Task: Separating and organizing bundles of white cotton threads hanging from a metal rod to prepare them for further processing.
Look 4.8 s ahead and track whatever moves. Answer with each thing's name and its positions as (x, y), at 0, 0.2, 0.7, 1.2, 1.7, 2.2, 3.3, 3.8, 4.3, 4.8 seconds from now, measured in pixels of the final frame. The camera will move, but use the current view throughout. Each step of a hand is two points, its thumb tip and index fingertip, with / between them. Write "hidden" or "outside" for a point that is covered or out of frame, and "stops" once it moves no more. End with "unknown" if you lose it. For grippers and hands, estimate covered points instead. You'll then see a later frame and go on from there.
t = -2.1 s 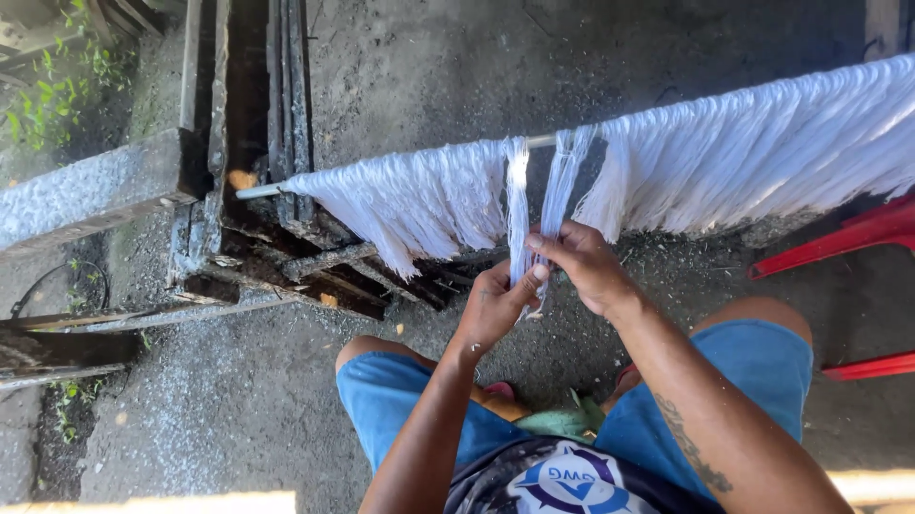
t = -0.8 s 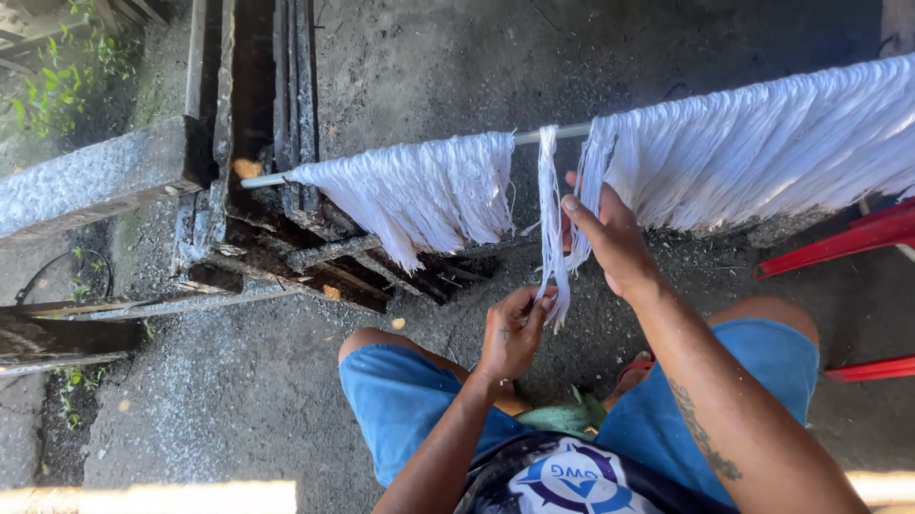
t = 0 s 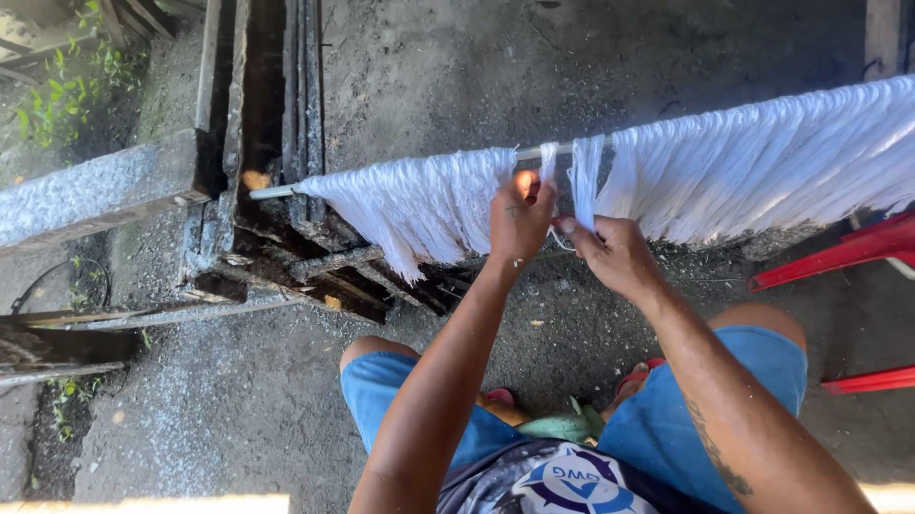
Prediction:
white cotton thread bundle: (548, 186) (546, 197) (545, 212) (520, 198) (536, 227) (534, 226) (535, 234) (541, 232) (537, 229) (515, 227)
white cotton thread bundle: (585, 193) (588, 204) (582, 205) (599, 198) (580, 220) (580, 224) (580, 227) (566, 211) (577, 225) (591, 224)
left hand: (558, 185)/(560, 182) (548, 196)/(550, 187) (545, 220)/(535, 216) (510, 209)/(518, 205) (544, 269)/(546, 272) (560, 287)/(557, 275) (549, 303)/(547, 320) (543, 303)/(553, 314) (548, 297)/(539, 297) (500, 268)/(507, 267)
right hand: (565, 224)/(578, 257) (572, 203)/(579, 220) (560, 213)/(563, 209) (584, 210)/(587, 214) (552, 261)/(551, 267) (558, 266)/(558, 275) (556, 267)/(557, 301) (554, 257)/(561, 254) (545, 266)/(545, 267) (580, 259)/(582, 262)

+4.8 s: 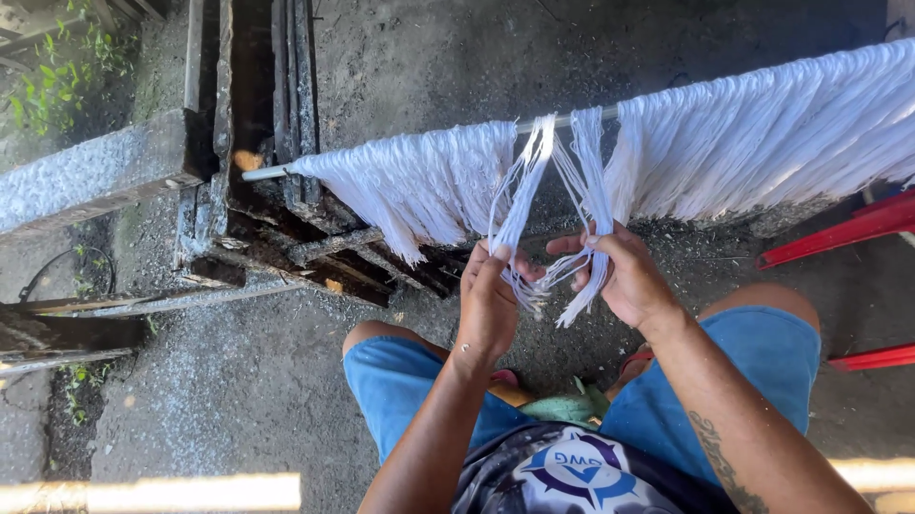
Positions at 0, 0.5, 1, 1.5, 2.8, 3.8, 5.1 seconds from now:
white cotton thread bundle: (518, 207) (518, 205) (535, 212) (531, 199) (530, 208) (535, 203) (545, 205)
white cotton thread bundle: (596, 203) (583, 204) (589, 210) (596, 210) (578, 201) (590, 207) (581, 197)
left hand: (502, 249)/(509, 248) (510, 250)/(513, 248) (541, 259)/(548, 262) (534, 267)/(547, 271) (539, 269)/(537, 274) (553, 252)/(547, 261) (540, 276)/(535, 276)
right hand: (584, 239)/(586, 242) (552, 249)/(557, 251) (568, 253)/(570, 258) (586, 245)/(580, 255) (538, 260)/(543, 264) (558, 266)/(562, 262) (542, 256)/(543, 254)

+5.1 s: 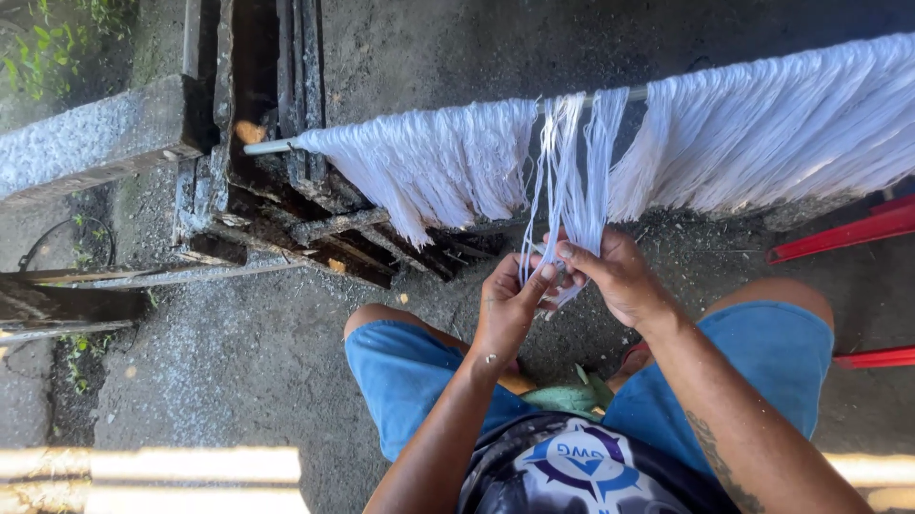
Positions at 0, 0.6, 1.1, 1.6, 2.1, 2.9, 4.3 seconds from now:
white cotton thread bundle: (559, 193) (571, 176) (584, 165) (561, 188) (593, 194) (534, 146) (522, 202)
white cotton thread bundle: (598, 186) (602, 191) (614, 183) (592, 188) (616, 199) (565, 111) (572, 181)
left hand: (551, 267)/(546, 267) (533, 273)/(532, 272) (531, 280)/(534, 285) (530, 264)/(558, 275) (585, 311)/(590, 331) (497, 135)/(501, 98) (507, 140)/(498, 103)
right hand: (554, 247)/(555, 244) (572, 250)/(570, 246) (606, 224)/(608, 222) (554, 247)/(559, 253) (616, 250)/(606, 269) (562, 120)/(566, 111) (553, 249)/(543, 258)

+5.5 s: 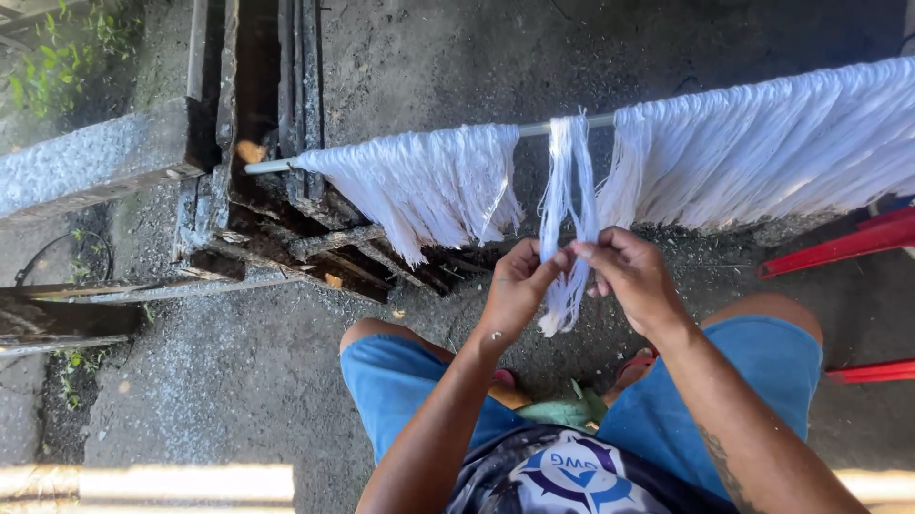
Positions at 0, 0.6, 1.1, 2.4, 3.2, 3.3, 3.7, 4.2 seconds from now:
white cotton thread bundle: (569, 217) (567, 203) (570, 211) (559, 204) stops
left hand: (565, 257)/(563, 259) (535, 246)/(549, 256) (589, 259)/(584, 258) (553, 264)/(547, 269) (551, 271)/(544, 275) (543, 268)/(538, 274) (517, 259)/(522, 263) (540, 288)/(546, 290)
right hand: (582, 247)/(584, 252) (596, 283)/(583, 289) (575, 357)/(570, 351) (572, 261)/(571, 263) (552, 256)/(556, 255) (558, 262)/(558, 259) (583, 247)/(578, 249) (561, 258)/(561, 264)

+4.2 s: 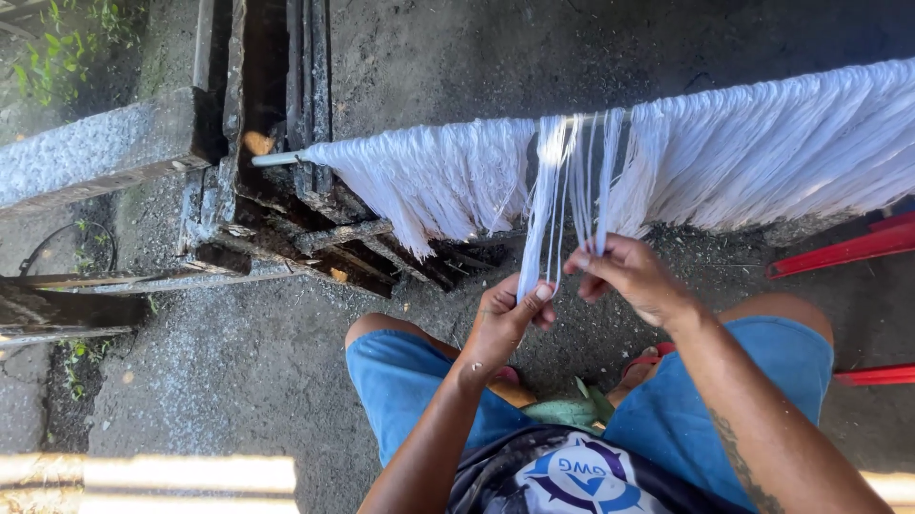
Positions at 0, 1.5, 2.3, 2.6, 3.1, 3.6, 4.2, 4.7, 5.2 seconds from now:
left hand: (551, 288)/(557, 290) (550, 265)/(548, 270) (563, 225)/(563, 233) (553, 213)/(553, 224) (519, 202)/(536, 210) (575, 236)/(568, 241) (556, 267)/(562, 273) (535, 281)/(555, 288) (553, 270)/(553, 280)
right hand: (573, 258)/(572, 264) (552, 253)/(559, 268) (565, 242)/(569, 243) (565, 224)/(573, 227) (606, 218)/(600, 227) (583, 250)/(588, 250) (607, 221)/(603, 244) (566, 234)/(549, 250) (563, 257)/(563, 261)

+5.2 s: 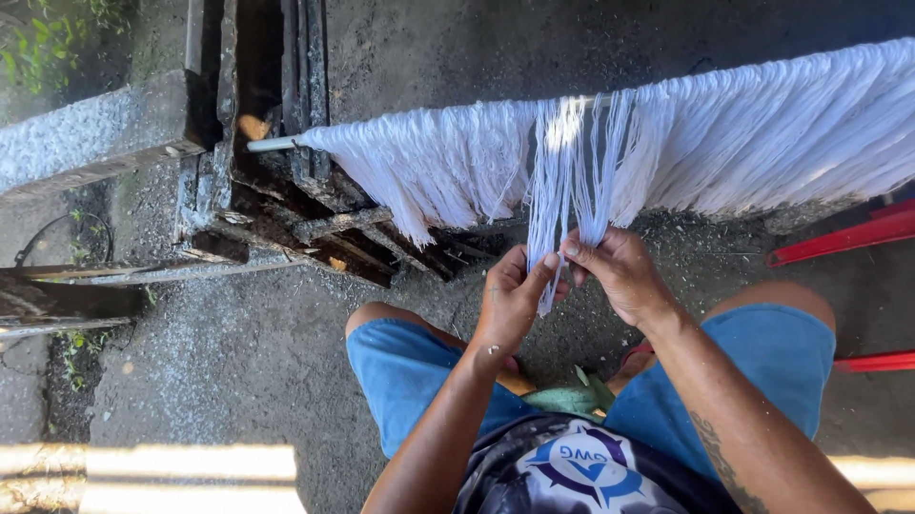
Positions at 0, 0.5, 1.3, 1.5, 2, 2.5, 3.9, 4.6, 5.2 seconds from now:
white cotton thread bundle: (572, 193) (570, 191) (573, 192) (573, 192) (573, 188) (546, 197) (559, 194) (567, 193) (566, 189)
left hand: (555, 257)/(555, 267) (566, 262)/(562, 274) (583, 273)/(575, 273) (589, 279)/(576, 274) (563, 261)/(563, 263) (538, 286)/(558, 304) (517, 256)/(526, 263) (532, 253)/(531, 261) (529, 231)/(529, 233)
right hand: (565, 244)/(565, 248) (565, 255)/(562, 258) (575, 257)/(572, 259) (579, 258)/(578, 259) (582, 256)/(583, 255) (639, 218)/(643, 206) (600, 230)/(588, 240) (549, 249)/(555, 253) (557, 255)/(566, 255)

